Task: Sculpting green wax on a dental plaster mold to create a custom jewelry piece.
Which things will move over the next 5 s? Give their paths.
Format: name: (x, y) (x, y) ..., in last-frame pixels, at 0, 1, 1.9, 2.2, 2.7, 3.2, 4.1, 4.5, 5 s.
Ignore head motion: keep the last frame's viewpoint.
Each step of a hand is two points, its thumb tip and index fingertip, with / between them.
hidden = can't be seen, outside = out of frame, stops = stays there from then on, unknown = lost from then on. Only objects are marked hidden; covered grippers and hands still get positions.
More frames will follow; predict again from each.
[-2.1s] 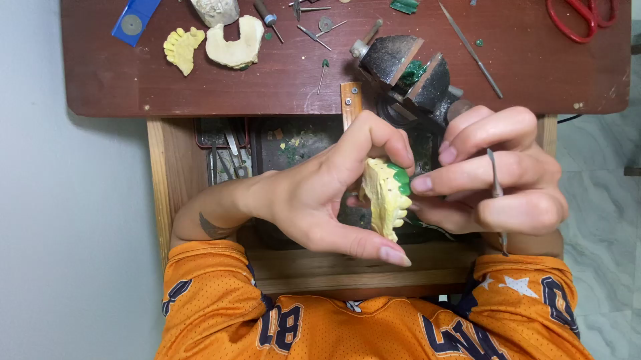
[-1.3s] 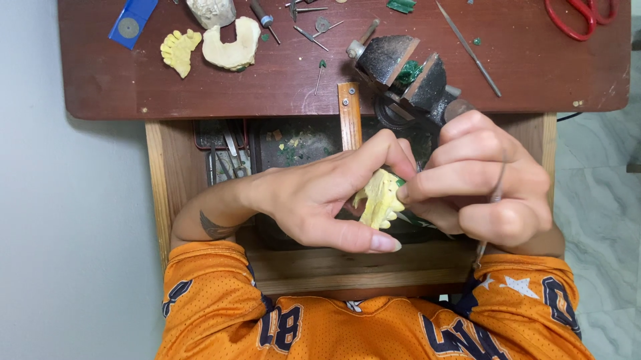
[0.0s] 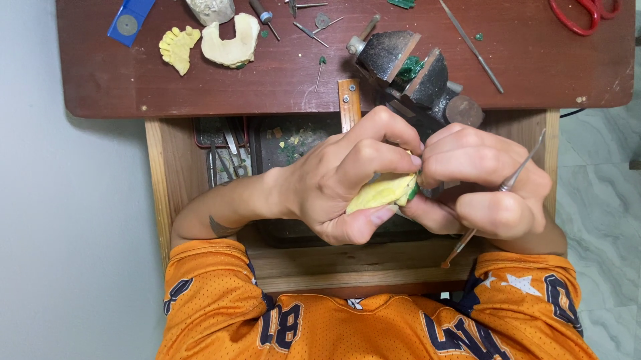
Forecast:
yellow dental mold with green wax teeth: (387, 194) (376, 147) (367, 133) (385, 164) (371, 157) (377, 165) (383, 168) (383, 166) (377, 152)
double-ended metal wax carver: (498, 194) (527, 187) (496, 167) (507, 170) (516, 180) (498, 189) (485, 209) (486, 211) (453, 197)
left hand: (387, 207)/(415, 162) (351, 137)/(390, 110) (383, 135)/(410, 84) (383, 169)/(406, 93) (365, 171)/(369, 108) (363, 175)/(369, 109) (371, 179)/(367, 114) (370, 170)/(381, 115) (367, 153)/(359, 107)
right hand: (399, 201)/(465, 208) (530, 201)/(549, 164) (441, 181)/(470, 159) (469, 183)/(489, 160) (464, 183)/(509, 168) (444, 190)/(476, 182) (427, 190)/(453, 197) (429, 197)/(446, 202) (418, 179)/(424, 190)

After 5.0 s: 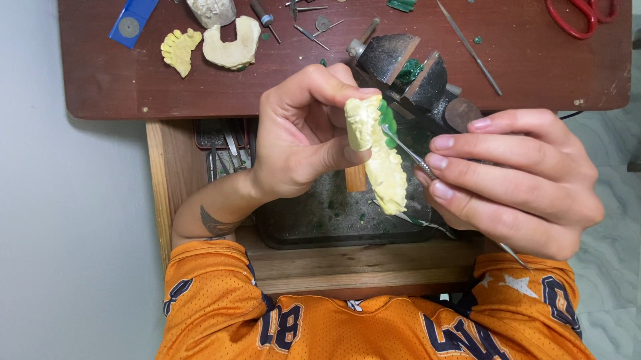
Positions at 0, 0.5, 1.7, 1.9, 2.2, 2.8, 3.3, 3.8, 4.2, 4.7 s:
yellow dental mold with green wax teeth: (379, 152) (382, 166) (363, 173) (364, 169) (365, 167) (388, 166) (390, 159) (383, 194) (381, 200) (379, 198)
double-ended metal wax carver: (454, 197) (512, 184) (514, 168) (512, 160) (510, 155) (499, 131) (482, 115) (489, 130) stops
left hand: (369, 154)/(361, 109) (372, 162)/(385, 96) (366, 158)/(401, 116) (370, 153)/(401, 118) (371, 150)/(402, 115) (386, 150)/(404, 116) (397, 144)/(419, 121) (413, 170)/(429, 158) (414, 174)/(425, 165) (410, 171)/(423, 163)
right hand: (419, 179)/(425, 190) (463, 191)/(508, 179) (447, 172)/(495, 172) (450, 163)/(500, 167) (454, 159)/(500, 161) (415, 179)/(488, 146) (411, 164)/(476, 142) (410, 166)/(465, 173) (405, 168)/(462, 176) (403, 164)/(462, 171)

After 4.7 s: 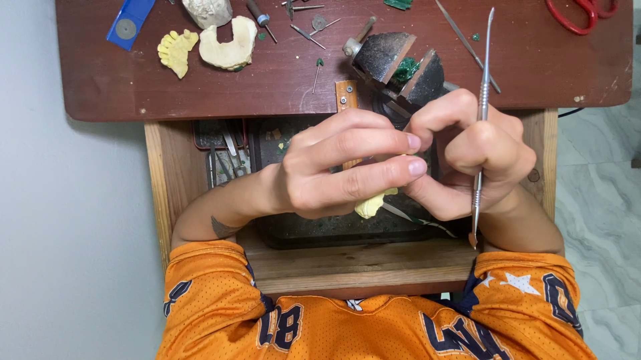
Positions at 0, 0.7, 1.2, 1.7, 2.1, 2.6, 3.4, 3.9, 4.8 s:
yellow dental mold with green wax teeth: (376, 199) (373, 195) (371, 197) (388, 191) (387, 199) (391, 203) (391, 184) stops
double-ended metal wax carver: (482, 128) (478, 128) (497, 128) (509, 163) (494, 170) (515, 182) (507, 167) stops
left hand: (406, 172)/(419, 164) (400, 168)/(413, 160) (408, 178)/(414, 168) (402, 200)/(406, 203) (398, 195)/(399, 213) (406, 208)/(408, 221) (401, 185)/(408, 191) (400, 191)/(403, 192) (399, 189)/(400, 191)
right hand: (400, 164)/(459, 171) (397, 163)/(453, 172) (400, 178)/(464, 172) (407, 190)/(462, 201) (399, 195)/(453, 208) (407, 202)/(463, 216) (402, 180)/(461, 203) stops

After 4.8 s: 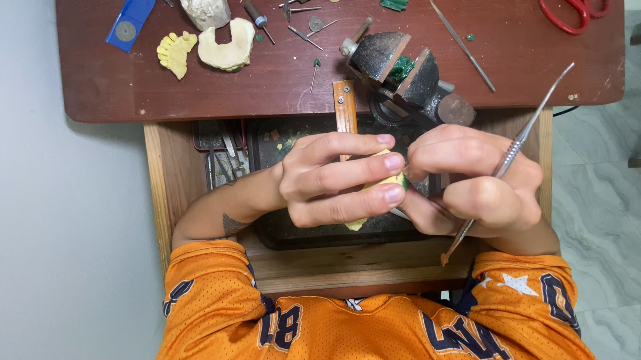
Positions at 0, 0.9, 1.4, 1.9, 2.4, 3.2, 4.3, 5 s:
yellow dental mold with green wax teeth: (386, 181) (363, 122) (346, 130) (396, 135) (409, 120) (404, 140) stops
double-ended metal wax carver: (505, 165) (556, 135) (448, 133) (468, 133) (482, 120) (470, 135) (469, 137) (475, 138)
left hand: (396, 190)/(396, 191) (360, 133)/(351, 72) (340, 114)/(350, 88) (363, 125)/(352, 51) (367, 151)/(367, 143) (365, 166)/(361, 156) (362, 169)/(355, 161) (370, 171)/(370, 164)
right hand: (393, 181)/(454, 206) (476, 189)/(516, 188) (354, 174)/(379, 138) (380, 168)/(393, 135) (393, 149)/(412, 124) (387, 164)/(411, 153) (388, 162)/(405, 154) (376, 195)/(406, 148)

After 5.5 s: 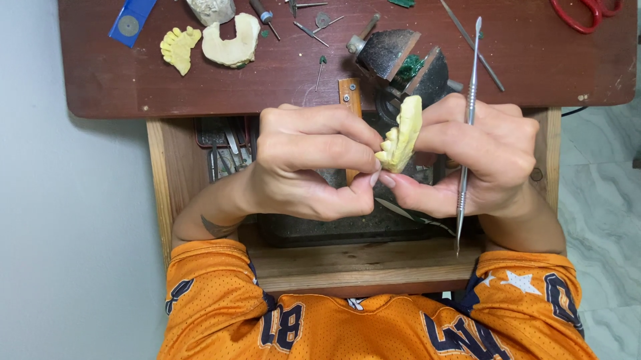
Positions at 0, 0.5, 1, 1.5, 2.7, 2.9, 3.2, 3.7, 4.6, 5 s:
yellow dental mold with green wax teeth: (402, 138) (415, 140) (426, 159) (419, 157) (406, 144) (411, 157) (416, 184) (416, 191) (412, 161) (418, 114)
double-ended metal wax carver: (469, 137) (488, 134) (503, 136) (495, 132) (480, 136) (479, 135) (492, 151) (496, 174) (469, 131) (483, 119)
left hand: (372, 175)/(375, 168) (383, 180)/(381, 170) (400, 182)/(405, 171) (395, 182)/(404, 172) (380, 185)/(371, 172) (388, 203)/(363, 184) (404, 194)/(391, 199) (392, 211)/(383, 214) (387, 190)/(376, 173) (388, 172)/(378, 159)
right hand: (385, 169)/(402, 146) (397, 174)/(410, 143) (393, 175)/(417, 157) (389, 181)/(410, 156) (393, 184)/(413, 155) (395, 186)/(411, 160) (410, 199)/(415, 181) (417, 200)/(415, 196) (385, 178)/(413, 163) (400, 179)/(418, 121)

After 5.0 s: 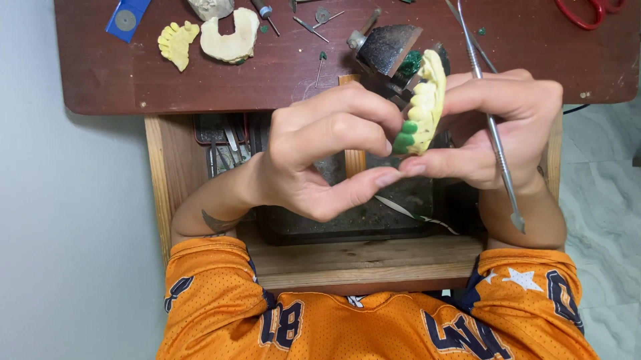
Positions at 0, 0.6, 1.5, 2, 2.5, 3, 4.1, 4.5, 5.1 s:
yellow dental mold with green wax teeth: (423, 110) (409, 118) (420, 114) (423, 112) (422, 117) (422, 116) (421, 120) stops
double-ended metal wax carver: (489, 115) (484, 131) (498, 129) (503, 130) (498, 135) stops
left hand: (393, 168)/(384, 154) (380, 162)/(377, 150) (386, 161)/(373, 145) (389, 144)/(386, 138) (383, 141)/(376, 141) (383, 142)/(373, 139) (381, 147)/(374, 146) (378, 152)/(379, 144) (376, 141)/(378, 134)
right hand: (404, 175)/(423, 117) (394, 165)/(413, 129) (404, 168)/(427, 123) (402, 160)/(435, 124) (395, 162)/(429, 131) (395, 158)/(426, 129) (394, 158)/(427, 128) (396, 166)/(427, 134) (391, 157)/(419, 128)

